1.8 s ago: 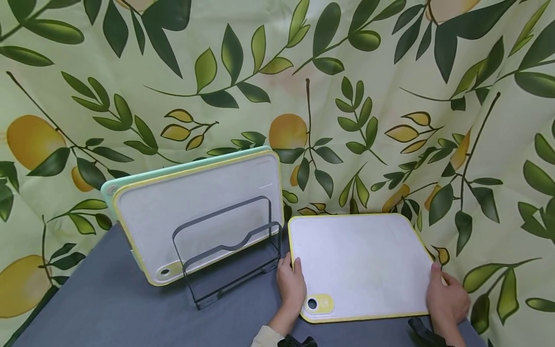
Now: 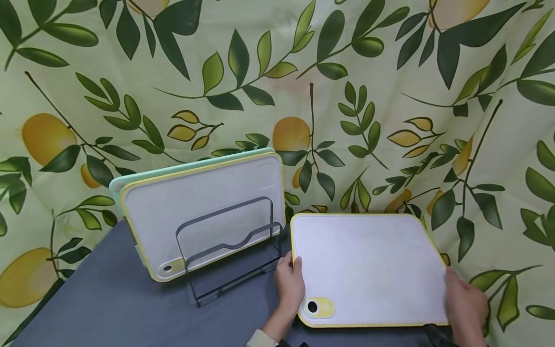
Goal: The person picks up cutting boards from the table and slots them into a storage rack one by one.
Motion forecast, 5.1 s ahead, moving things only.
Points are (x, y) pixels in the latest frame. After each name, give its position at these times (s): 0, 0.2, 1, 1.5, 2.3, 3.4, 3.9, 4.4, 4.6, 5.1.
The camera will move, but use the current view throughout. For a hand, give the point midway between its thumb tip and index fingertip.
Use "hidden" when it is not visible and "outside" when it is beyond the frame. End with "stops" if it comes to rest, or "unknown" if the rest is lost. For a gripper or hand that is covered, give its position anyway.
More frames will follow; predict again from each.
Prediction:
white cutting board with yellow rim: (369, 269) (370, 266) (371, 261) (372, 258) (366, 253) (349, 241) (332, 234) (312, 226) (306, 222) (285, 210)
left hand: (300, 257) (301, 253) (300, 246) (298, 243) (293, 238) (275, 229) (255, 224) (228, 218) (220, 216) (195, 207)
right hand: (461, 279) (463, 279) (464, 275) (460, 274) (457, 267) (440, 252) (426, 236) (402, 221) (395, 215) (375, 201)

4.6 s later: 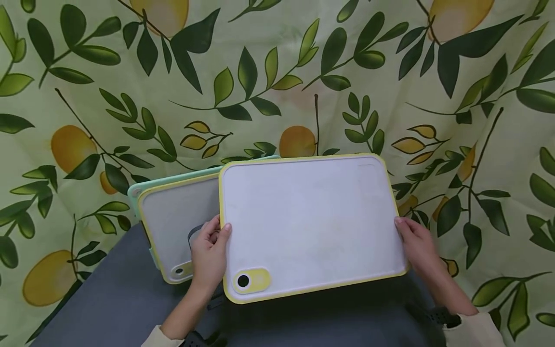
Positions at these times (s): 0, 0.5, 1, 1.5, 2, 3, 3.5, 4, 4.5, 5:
white cutting board with yellow rim: (311, 227) (292, 214) (269, 204) (247, 196) (232, 186) (223, 184) (224, 184) (224, 185) (225, 191) (221, 199)
left hand: (229, 220) (206, 211) (183, 201) (159, 198) (141, 193) (133, 192) (134, 191) (134, 193) (136, 199) (135, 209)
right hand: (400, 220) (380, 206) (360, 196) (341, 185) (328, 175) (315, 176) (314, 177) (313, 177) (312, 183) (308, 186)

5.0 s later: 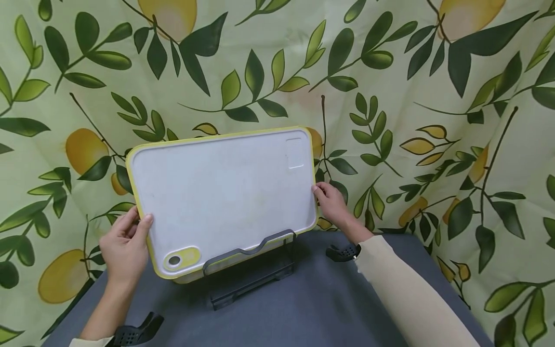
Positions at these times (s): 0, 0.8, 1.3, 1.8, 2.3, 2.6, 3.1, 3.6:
white cutting board with yellow rim: (228, 200) (229, 207) (231, 213) (232, 219) (233, 225) (231, 228) (231, 228) hidden
left hand: (145, 209) (146, 223) (149, 231) (152, 239) (156, 245) (154, 249) (153, 249) unknown
right hand: (315, 187) (315, 195) (316, 201) (316, 208) (315, 215) stops

